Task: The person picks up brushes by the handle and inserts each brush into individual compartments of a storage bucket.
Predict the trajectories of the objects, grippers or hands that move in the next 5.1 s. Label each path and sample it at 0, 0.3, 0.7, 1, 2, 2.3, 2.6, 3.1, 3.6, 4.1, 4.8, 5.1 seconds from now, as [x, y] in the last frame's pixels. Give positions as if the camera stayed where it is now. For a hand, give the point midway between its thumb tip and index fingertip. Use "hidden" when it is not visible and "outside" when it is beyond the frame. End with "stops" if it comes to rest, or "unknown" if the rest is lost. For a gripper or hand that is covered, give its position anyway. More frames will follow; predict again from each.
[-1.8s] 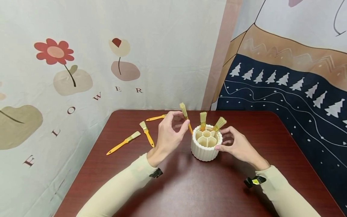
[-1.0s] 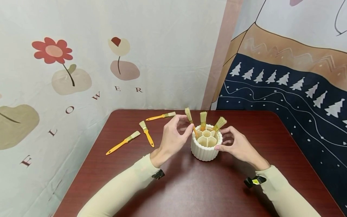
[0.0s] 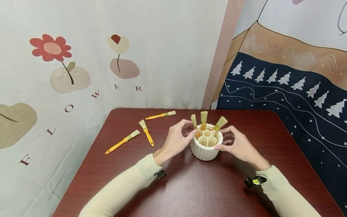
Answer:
yellow-handled paintbrush: [147, 132] [147, 132] [147, 132] [147, 132] [147, 132] [147, 132] [147, 132] [145, 131] [153, 134] [163, 140] [165, 140] [167, 140]
left hand: [191, 128] [191, 129] [191, 130] [191, 132] [183, 130] [172, 131] [162, 133] [150, 135] [156, 141] [163, 146] [164, 138] [166, 139]

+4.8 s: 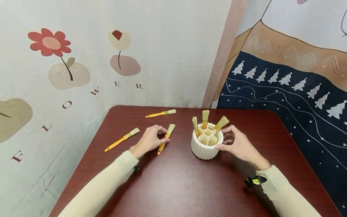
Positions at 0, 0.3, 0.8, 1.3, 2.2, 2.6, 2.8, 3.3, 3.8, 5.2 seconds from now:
yellow-handled paintbrush: [166, 139] [168, 139] [171, 139] [174, 139] [173, 136] [172, 133] [171, 132] [172, 128] [173, 128] [177, 129]
left hand: [164, 137] [166, 137] [169, 139] [170, 140] [169, 137] [168, 135] [166, 134] [167, 130] [167, 129] [172, 127]

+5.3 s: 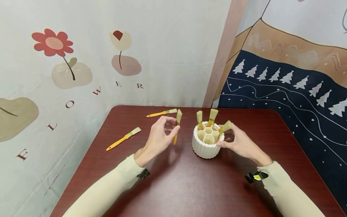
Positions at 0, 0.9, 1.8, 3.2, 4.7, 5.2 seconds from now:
yellow-handled paintbrush: [177, 126] [185, 120] [189, 119] [195, 125] [196, 129] [196, 128]
left hand: [173, 125] [179, 120] [183, 119] [190, 127] [190, 131] [178, 130]

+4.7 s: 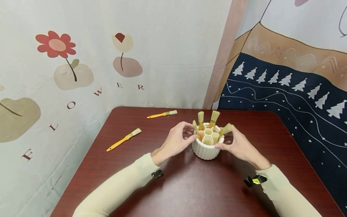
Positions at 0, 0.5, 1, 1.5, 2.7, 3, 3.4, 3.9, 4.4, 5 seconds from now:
yellow-handled paintbrush: [124, 139] [124, 139] [124, 139] [124, 139] [130, 136] [131, 136] [131, 137] [133, 136] [138, 130] [148, 127]
left hand: [190, 132] [179, 131] [163, 131] [147, 130] [126, 136] [126, 137] [125, 138] [126, 137] [132, 130] [143, 128]

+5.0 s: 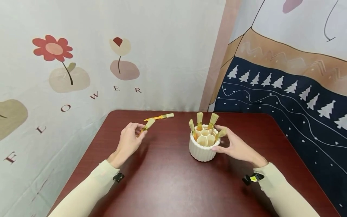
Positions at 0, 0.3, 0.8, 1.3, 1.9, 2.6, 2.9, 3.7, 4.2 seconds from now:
yellow-handled paintbrush: [145, 128] [152, 127] [159, 127] [163, 127] [164, 132] [171, 130] [174, 128] [182, 126] [185, 123]
left hand: [140, 130] [147, 129] [154, 129] [157, 130] [160, 130] [167, 128] [169, 127] [178, 126] [180, 122]

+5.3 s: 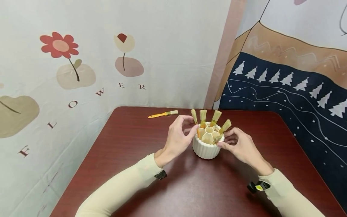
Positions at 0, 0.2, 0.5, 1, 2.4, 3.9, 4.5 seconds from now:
yellow-handled paintbrush: [163, 114] [163, 114] [163, 114] [163, 114] [163, 114] [164, 118] [166, 122]
left hand: [192, 123] [192, 125] [192, 128] [192, 129] [174, 124] [161, 122] [162, 122]

